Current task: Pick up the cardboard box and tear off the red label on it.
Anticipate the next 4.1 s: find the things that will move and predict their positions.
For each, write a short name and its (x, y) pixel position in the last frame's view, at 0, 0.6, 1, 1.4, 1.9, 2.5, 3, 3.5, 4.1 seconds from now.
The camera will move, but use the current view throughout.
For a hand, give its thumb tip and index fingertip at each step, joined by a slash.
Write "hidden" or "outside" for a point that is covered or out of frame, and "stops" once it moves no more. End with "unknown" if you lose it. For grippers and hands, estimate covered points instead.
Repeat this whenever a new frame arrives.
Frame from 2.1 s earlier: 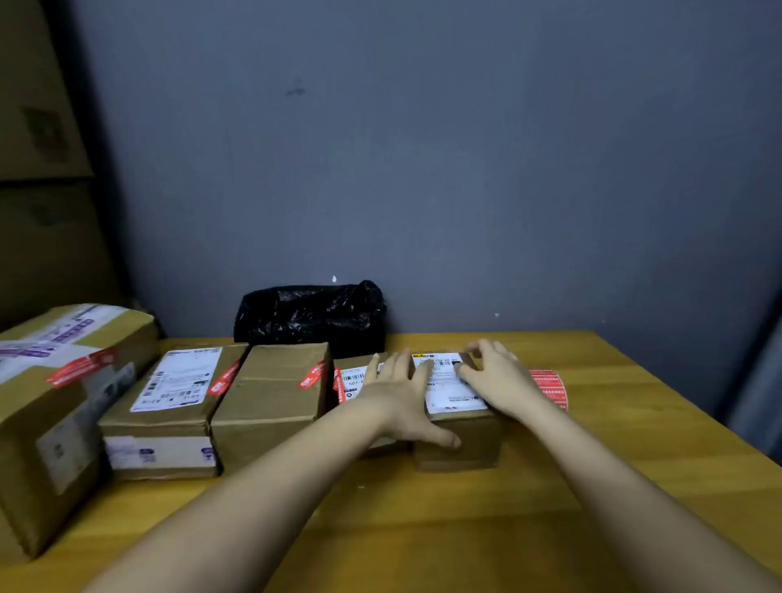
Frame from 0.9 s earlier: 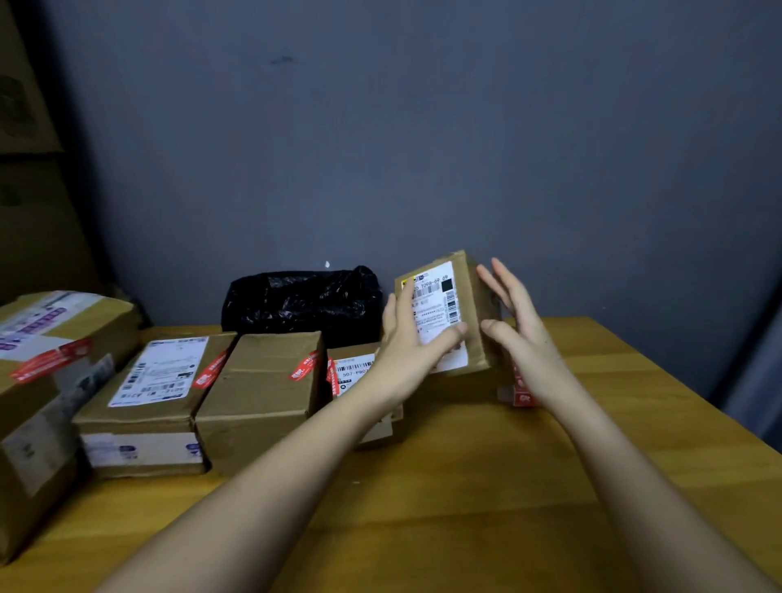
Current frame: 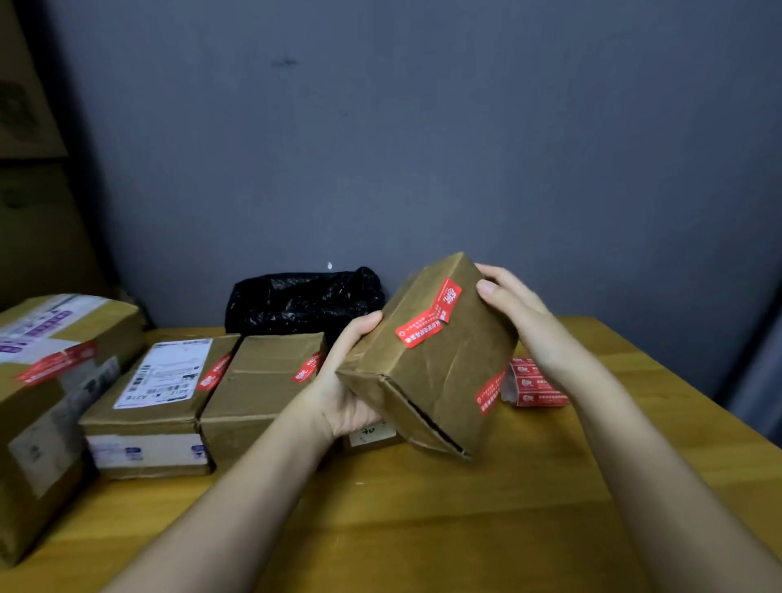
small brown cardboard box: (434, 357) (444, 344) (482, 380) (473, 367) (441, 348) (442, 355) (429, 341) (438, 354) (417, 347)
red label: (490, 391) (493, 371) (532, 402) (525, 378) (456, 333) (440, 324) (436, 323) (465, 366) (447, 372)
red label: (430, 315) (431, 285) (431, 384) (427, 406) (416, 407) (455, 411) (442, 399) hidden hidden
left hand: (391, 317)/(425, 338) (365, 309)/(426, 338) (460, 338)/(443, 265) (453, 376)/(420, 265) (405, 384)/(368, 296) (411, 384)/(368, 310) (409, 380)/(349, 304) (424, 411)/(358, 313) (399, 404)/(349, 308)
right hand: (467, 283)/(454, 272) (487, 289)/(459, 309) (469, 330)/(458, 275) (441, 309)/(442, 236) (473, 376)/(475, 275) (472, 339)/(484, 292) (479, 327)/(487, 305) (451, 368)/(460, 338) (438, 370)/(439, 365)

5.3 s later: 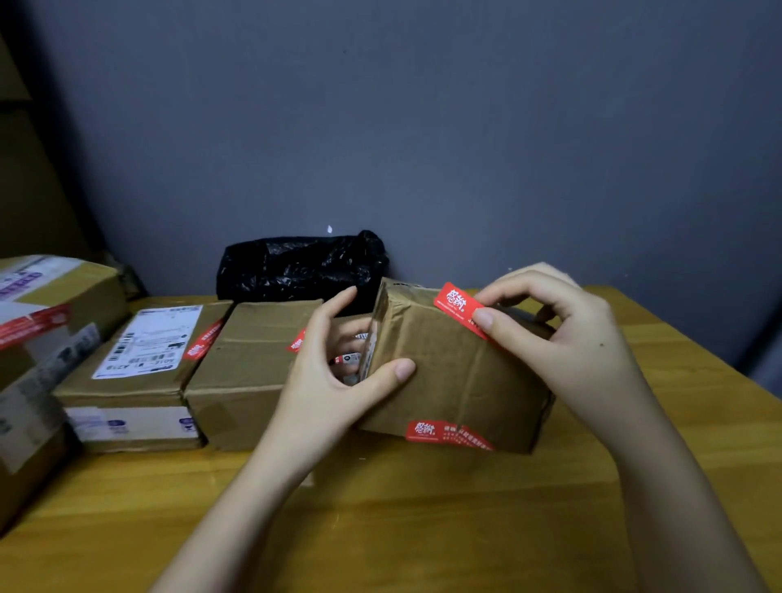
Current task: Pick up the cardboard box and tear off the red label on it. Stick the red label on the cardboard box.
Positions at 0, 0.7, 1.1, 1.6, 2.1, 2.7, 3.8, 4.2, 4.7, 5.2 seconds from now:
small brown cardboard box: (455, 369) (460, 378) (462, 381) (461, 382) (471, 387) (484, 460) (463, 480) stops
red label: (464, 309) (490, 316) (500, 316) (501, 317) (533, 302) (519, 325) (469, 346) (465, 360) (457, 337) (454, 327)
red label: (448, 434) (451, 441) (451, 443) (449, 443) (457, 450) (477, 542) (462, 571) stops
left hand: (414, 372)/(364, 287) (407, 359)/(366, 294) (410, 355)/(368, 297) (404, 364)/(368, 301) (407, 377)/(373, 300) (429, 499)/(393, 370) (410, 342)/(405, 324) (447, 325)/(437, 324) (423, 313)/(420, 324) (416, 311)/(412, 325)
right hand: (474, 315)/(470, 308) (494, 306)/(491, 309) (502, 308)/(496, 304) (496, 306)/(498, 305) (530, 292)/(529, 295) (521, 321)/(520, 315) (468, 347)/(465, 333) (460, 357)/(454, 344) (500, 327)/(484, 312) (484, 337)/(488, 342)

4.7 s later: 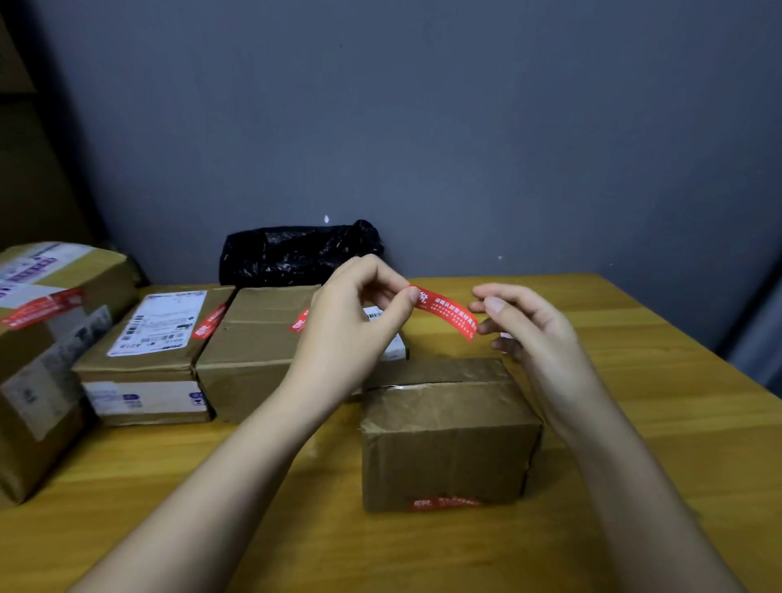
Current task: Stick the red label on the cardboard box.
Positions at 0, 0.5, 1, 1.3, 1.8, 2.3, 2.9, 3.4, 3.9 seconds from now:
red label: (445, 311) (442, 302) (452, 343) (443, 370) (442, 379) stops
left hand: (414, 290)/(411, 299) (408, 288)/(404, 300) (414, 321)/(392, 341) (406, 356)/(384, 370) (404, 367)/(380, 372) (409, 363)/(386, 365) (431, 425)/(431, 371) (423, 447)/(409, 382) (422, 461)/(401, 384)
right hand: (483, 302)/(469, 289) (469, 311)/(472, 316) (477, 332)/(495, 357) (471, 345)/(499, 371) (464, 356)/(487, 376) (463, 362)/(486, 371) (466, 422)/(446, 368) (463, 436)/(460, 376) (455, 448)/(467, 378)

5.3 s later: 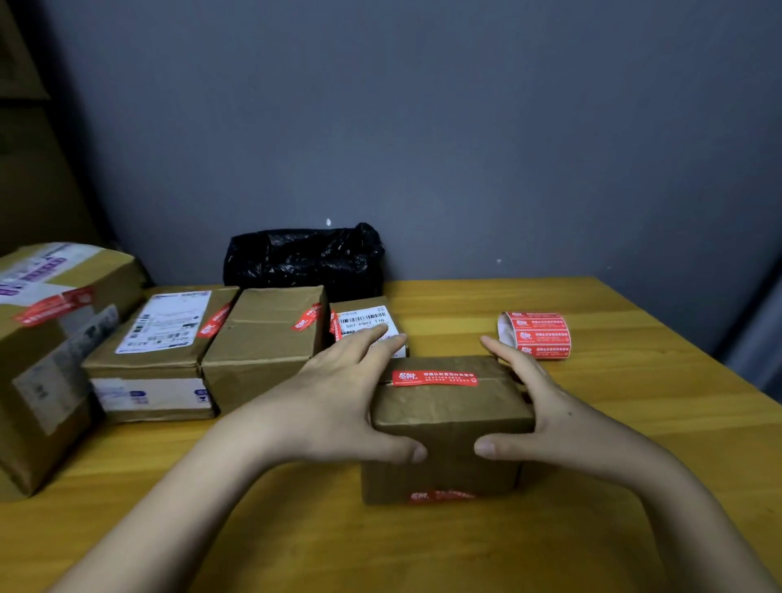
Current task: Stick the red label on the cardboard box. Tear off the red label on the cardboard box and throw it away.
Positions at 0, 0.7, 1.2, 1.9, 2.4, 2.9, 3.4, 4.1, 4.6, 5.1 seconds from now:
small brown cardboard box: (447, 429) (446, 427) (448, 427) (457, 417) (437, 381) (412, 350) (444, 379) (428, 374) (424, 383) (424, 389)
red label: (435, 378) (435, 378) (437, 378) (424, 358) (386, 331) hidden hidden hidden hidden hidden
red label: (441, 495) (438, 493) (441, 493) (471, 486) (481, 428) (464, 324) (480, 335) (434, 328) (438, 341) (443, 344)
left hand: (426, 453)/(413, 322) (417, 441)/(372, 389) (429, 450)/(383, 407) (453, 414)/(421, 310) (430, 378)/(411, 287) (382, 359)/(365, 329) (381, 357)/(355, 272) (395, 348)/(372, 287) (396, 358)/(375, 294) (391, 352)/(377, 295)
right hand: (473, 459)/(471, 332) (477, 452)/(470, 340) (478, 451)/(472, 340) (472, 405)/(478, 302) (448, 332)/(458, 243) (427, 370)/(459, 296) (474, 390)/(468, 285) (429, 302)/(418, 299) (408, 319)/(407, 315) (415, 316)/(415, 319)

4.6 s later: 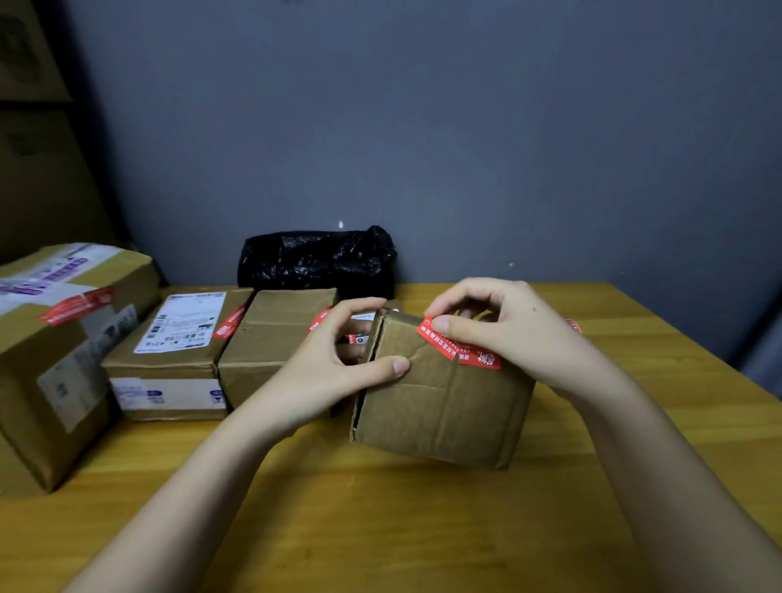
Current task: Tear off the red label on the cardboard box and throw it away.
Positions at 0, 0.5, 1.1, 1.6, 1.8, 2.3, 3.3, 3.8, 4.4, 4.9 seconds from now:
small brown cardboard box: (442, 389) (441, 394) (441, 401) (438, 398) (437, 398) (435, 397) (435, 396) (433, 397) (419, 380) (347, 304)
red label: (458, 347) (463, 350) (465, 349) (463, 345) (464, 345) (465, 340) (494, 321) (504, 304) (457, 281) (401, 239)
left hand: (413, 363)/(392, 298) (408, 357)/(393, 299) (403, 362)/(396, 305) (399, 362)/(395, 304) (398, 361)/(394, 305) (397, 359)/(397, 308) (394, 354)/(397, 312) (391, 359)/(390, 308) (374, 343)/(371, 294) (291, 264)/(296, 230)
right hand: (426, 324)/(424, 320) (432, 321)/(434, 324) (457, 327)/(450, 321) (461, 338)/(450, 309) (458, 341)/(453, 308) (457, 332)/(457, 311) (487, 312)/(498, 290) (500, 300)/(503, 276) (452, 265)/(458, 268) (393, 226)/(403, 207)

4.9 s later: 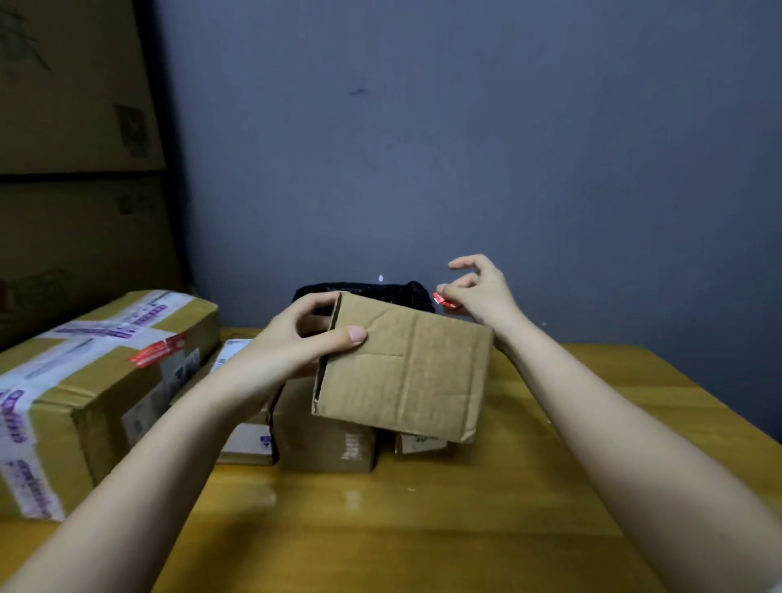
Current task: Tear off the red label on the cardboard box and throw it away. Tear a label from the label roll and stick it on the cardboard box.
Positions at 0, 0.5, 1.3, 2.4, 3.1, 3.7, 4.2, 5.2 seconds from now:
small brown cardboard box: (403, 367) (334, 286) (312, 261) (338, 264) (517, 361) (563, 469) (560, 497) (559, 506)
left hand: (361, 330)/(359, 296) (295, 262)/(270, 237) (275, 243)/(244, 230) (302, 249)/(270, 228) (481, 347)/(441, 280) (519, 481)/(494, 381) (521, 508)/(484, 397) (523, 522)/(486, 404)
right hand: (438, 289)/(448, 272) (400, 281)/(394, 273) (380, 280)/(377, 291) (397, 261)/(387, 267) (608, 283)/(563, 290) (631, 417)/(609, 380) (622, 446)/(603, 409) (624, 473)/(596, 417)

